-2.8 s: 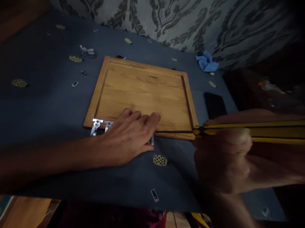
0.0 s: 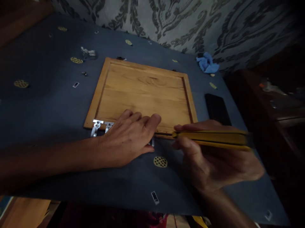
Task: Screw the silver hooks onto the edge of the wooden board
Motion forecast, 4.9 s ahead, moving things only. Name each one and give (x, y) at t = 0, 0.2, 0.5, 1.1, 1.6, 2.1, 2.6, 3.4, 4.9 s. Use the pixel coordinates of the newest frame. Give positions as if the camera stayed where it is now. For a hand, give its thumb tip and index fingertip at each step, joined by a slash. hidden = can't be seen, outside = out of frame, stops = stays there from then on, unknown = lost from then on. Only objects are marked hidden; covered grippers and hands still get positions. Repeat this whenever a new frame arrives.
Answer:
yellow and black screwdriver: (200, 137) (227, 137) (205, 133) (198, 134) (196, 137) (205, 132) (196, 135) (216, 135) (194, 134)
right hand: (178, 136)/(186, 130) (191, 135)/(193, 130) (178, 129)/(183, 129) (172, 135)/(176, 126) (172, 137)/(182, 130) (184, 132)/(186, 126) (172, 136)/(180, 123) (190, 134)/(190, 127) (169, 137)/(171, 130)

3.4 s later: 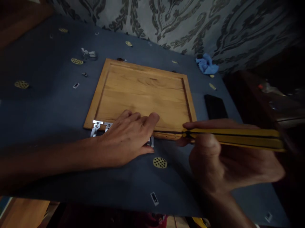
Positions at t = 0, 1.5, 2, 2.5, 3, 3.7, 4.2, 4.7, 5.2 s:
yellow and black screwdriver: (214, 136) (193, 134) (192, 132) (186, 131) (189, 130) (195, 129) (193, 134) (235, 131) (209, 130)
right hand: (189, 135)/(189, 128) (169, 138)/(170, 130) (169, 134)/(169, 130) (170, 139)/(161, 129) (172, 138)/(169, 120) (176, 133)/(174, 134) (174, 139)/(173, 114) (199, 129)/(214, 112) (183, 134)/(188, 130)

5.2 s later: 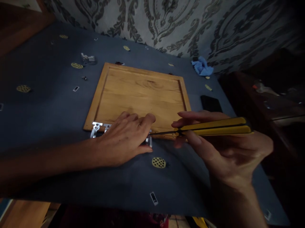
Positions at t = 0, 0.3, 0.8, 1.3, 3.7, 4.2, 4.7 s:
yellow and black screwdriver: (200, 129) (194, 130) (187, 137) (185, 135) (208, 214) outside (188, 185)
left hand: (149, 147)/(151, 125) (150, 148)/(152, 126) (150, 148)/(151, 126) (149, 147)/(150, 127) (131, 120)/(129, 124) (99, 84)/(98, 83) (75, 68)/(79, 63)
right hand: (178, 134)/(181, 129) (175, 134)/(175, 127) (165, 140)/(166, 138) (160, 133)/(166, 133) (188, 196)/(188, 191) (174, 205)/(163, 199) (166, 167)/(164, 159)

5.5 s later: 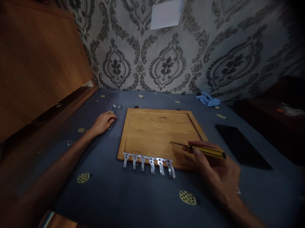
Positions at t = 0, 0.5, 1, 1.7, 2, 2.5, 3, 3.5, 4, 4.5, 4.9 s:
yellow and black screwdriver: (199, 149) (199, 150) (210, 148) (210, 156) (206, 159) (203, 159) (201, 160) (201, 160) (196, 164) (204, 164) (211, 164)
small dark screw: hidden hidden hidden (116, 121) (125, 126) (145, 140) (157, 143) (166, 145) stops
left hand: (117, 121)/(117, 116) (116, 122)/(116, 119) (113, 122)/(114, 123) (116, 120)/(115, 117) (125, 126)/(126, 124) (146, 141)/(144, 140) (162, 149)/(164, 152) (170, 172)/(173, 151) (172, 177)/(174, 154) (172, 166)/(171, 149) (172, 180)/(175, 154)
right hand: (193, 148)/(190, 145) (193, 149)/(190, 146) (202, 144)/(201, 145) (203, 150)/(201, 155) (199, 153)/(196, 158) (189, 155)/(193, 167) (185, 158)/(187, 157) (193, 162)/(188, 156) (184, 165)/(182, 158) unknown

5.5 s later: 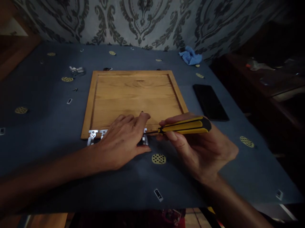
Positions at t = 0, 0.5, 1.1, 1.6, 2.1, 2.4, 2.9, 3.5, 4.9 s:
yellow and black screwdriver: (176, 128) (168, 125) (185, 124) (180, 126) (178, 127) (174, 129) (171, 128) (191, 120) (208, 103)
left hand: (147, 145)/(149, 121) (149, 145)/(150, 122) (147, 145)/(149, 123) (148, 145)/(149, 123) (149, 146)/(150, 121) (149, 146)/(149, 122) (148, 145)/(149, 122) (148, 146)/(149, 123) (140, 108)/(143, 112)
right hand: (161, 130)/(165, 124) (151, 127)/(159, 130) (165, 128)/(165, 123) (160, 129)/(161, 125) (154, 130)/(161, 127) (155, 132)/(152, 123) (152, 133)/(149, 133) (165, 126)/(165, 121) (203, 101)/(199, 97)

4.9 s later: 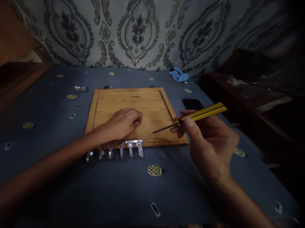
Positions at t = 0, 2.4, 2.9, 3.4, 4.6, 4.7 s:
yellow and black screwdriver: (189, 118) (144, 111) stops
silver metal hook: hidden hidden (86, 96) (140, 149) (148, 146) (148, 146)
right hand: (181, 117)/(180, 113) (164, 119)/(164, 117) (159, 122)/(161, 121) (148, 157)/(142, 159) (147, 154)/(144, 162) (147, 154)/(143, 162)

